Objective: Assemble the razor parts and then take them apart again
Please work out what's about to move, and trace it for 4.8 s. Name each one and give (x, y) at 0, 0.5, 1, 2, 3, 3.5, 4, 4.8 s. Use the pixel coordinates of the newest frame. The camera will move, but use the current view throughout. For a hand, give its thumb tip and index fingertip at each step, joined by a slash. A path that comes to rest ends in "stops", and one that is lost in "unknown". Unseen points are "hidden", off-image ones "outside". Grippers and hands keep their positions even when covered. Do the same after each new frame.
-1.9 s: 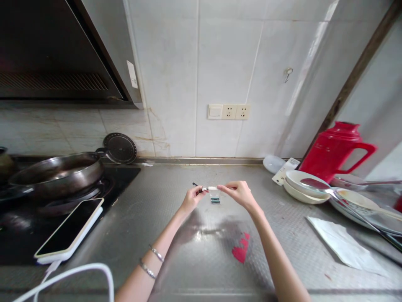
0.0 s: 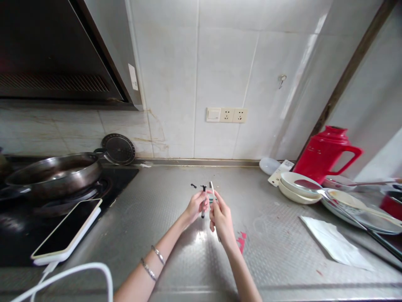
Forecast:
black and silver razor handle: (203, 202) (203, 202) (197, 193) (194, 191) (194, 195) (197, 197) stops
white toothbrush: (215, 201) (213, 203) (216, 201) (210, 205) (206, 214) stops
left hand: (207, 192)/(212, 194) (208, 193)/(210, 196) (204, 191)/(204, 196) (199, 189)/(201, 192) (196, 186)/(200, 186) (199, 189)/(204, 192) stops
right hand: (211, 201)/(212, 192) (211, 203)/(213, 194) (216, 202)/(217, 192) (207, 205)/(209, 198) (206, 202)/(209, 207) (215, 197)/(213, 198) (214, 199)/(213, 201) (213, 198)/(213, 202)

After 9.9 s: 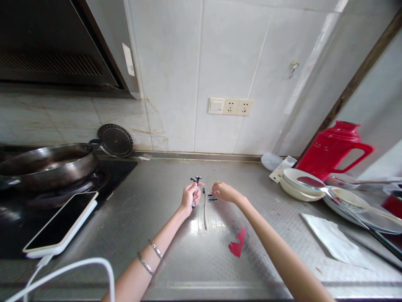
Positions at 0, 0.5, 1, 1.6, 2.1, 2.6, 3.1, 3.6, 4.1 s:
green razor cartridge: (212, 195) (208, 176) (205, 180) stops
left hand: (199, 183)/(203, 186) (196, 182)/(199, 185) (200, 184)/(200, 185) (209, 192)/(205, 191) stops
right hand: (217, 194)/(213, 197) (210, 179)/(207, 178) (209, 181)/(208, 181) stops

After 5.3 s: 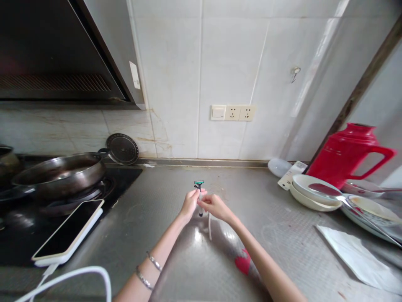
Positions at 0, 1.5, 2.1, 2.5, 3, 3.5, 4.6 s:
black and silver razor handle: (200, 200) (202, 211) stops
dark green razor cartridge: (197, 186) (197, 187) (196, 186) (197, 183) (202, 189) (217, 194) (216, 205)
green razor cartridge: (199, 182) (200, 196) stops
left hand: (201, 189)/(205, 191) (199, 189)/(197, 184) (199, 188)/(198, 183) (194, 183)/(197, 184) (199, 189)/(202, 190) (184, 185)/(188, 184) (183, 187)/(184, 184)
right hand: (199, 202)/(203, 210) (220, 188)/(219, 196) (220, 190)/(219, 197) (214, 189)/(211, 186) (207, 193)/(203, 189) (222, 196)/(220, 195) (220, 204)/(219, 205)

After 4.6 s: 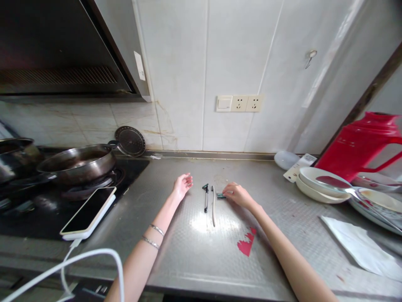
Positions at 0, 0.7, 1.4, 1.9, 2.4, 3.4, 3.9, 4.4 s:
black and silver razor handle: (206, 199) (206, 199) (207, 194) (226, 187) (250, 197) stops
white toothbrush: (213, 206) (213, 206) (213, 206) (213, 206) (214, 204) (234, 197) (261, 196) (260, 202)
green razor cartridge: (205, 186) (205, 186) (205, 180) (224, 173) (245, 185) stops
left hand: (188, 177)/(189, 175) (203, 193)/(199, 198) (209, 196)/(206, 200) (216, 192)/(211, 198) (216, 206)/(212, 209) (235, 198)/(231, 199) (231, 197)/(225, 185) (218, 199)/(221, 186)
right hand: (224, 194)/(223, 195) (225, 192)/(223, 185) (219, 184)/(219, 190) (227, 182)/(228, 190) (248, 191)/(254, 200) (233, 188)/(236, 199) (259, 190)/(262, 199) (257, 196)/(262, 205)

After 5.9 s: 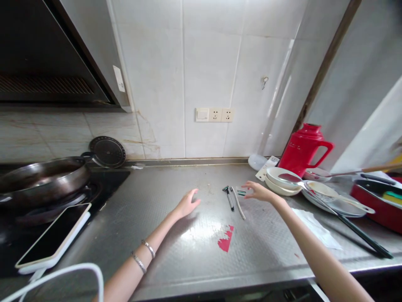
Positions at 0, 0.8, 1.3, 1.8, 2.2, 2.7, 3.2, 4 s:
left hand: (199, 201)/(199, 191) (177, 197)/(178, 197) (175, 199)/(176, 201) (174, 197)/(174, 198) (174, 196)/(174, 198) (175, 197)/(176, 199) stops
right hand: (244, 197)/(240, 189) (225, 189)/(228, 193) (204, 198)/(206, 204) (204, 198)/(206, 204) (204, 198)/(206, 204) (204, 198)/(207, 203) (215, 190)/(218, 196) (227, 196)/(230, 196)

